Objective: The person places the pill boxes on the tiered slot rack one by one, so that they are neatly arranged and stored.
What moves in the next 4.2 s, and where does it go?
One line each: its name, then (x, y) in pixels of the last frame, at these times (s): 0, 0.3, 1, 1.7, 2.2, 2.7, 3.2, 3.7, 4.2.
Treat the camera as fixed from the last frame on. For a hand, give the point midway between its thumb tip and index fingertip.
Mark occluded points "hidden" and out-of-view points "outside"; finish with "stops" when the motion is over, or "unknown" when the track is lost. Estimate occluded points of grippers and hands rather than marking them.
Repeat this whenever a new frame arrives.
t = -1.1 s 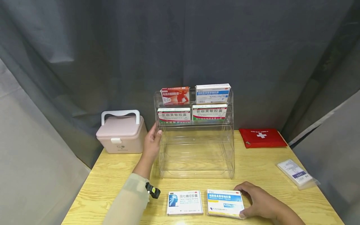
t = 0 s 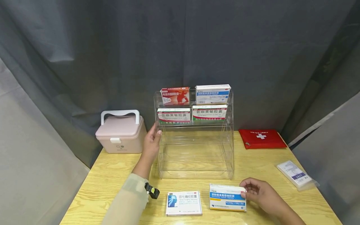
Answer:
white pill box with blue and yellow stripes: (228, 198) (228, 194) (210, 147) (194, 127) (186, 131) (178, 132) (174, 132) stops
right hand: (244, 188) (243, 182) (229, 142) (212, 123) (203, 126) (194, 126) (190, 127) (191, 127) (196, 132)

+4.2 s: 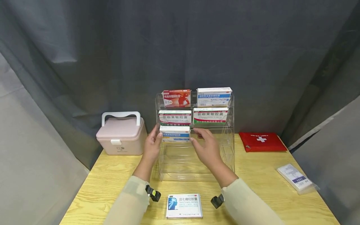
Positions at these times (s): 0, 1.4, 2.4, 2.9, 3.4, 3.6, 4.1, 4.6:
white pill box with blue head illustration: (184, 206) (184, 206) (186, 210) (193, 206) (207, 186) (210, 184) (216, 152) (212, 126)
right hand: (197, 134) (198, 202) (201, 204) (209, 199) (219, 178) (224, 172) (237, 145) (233, 123)

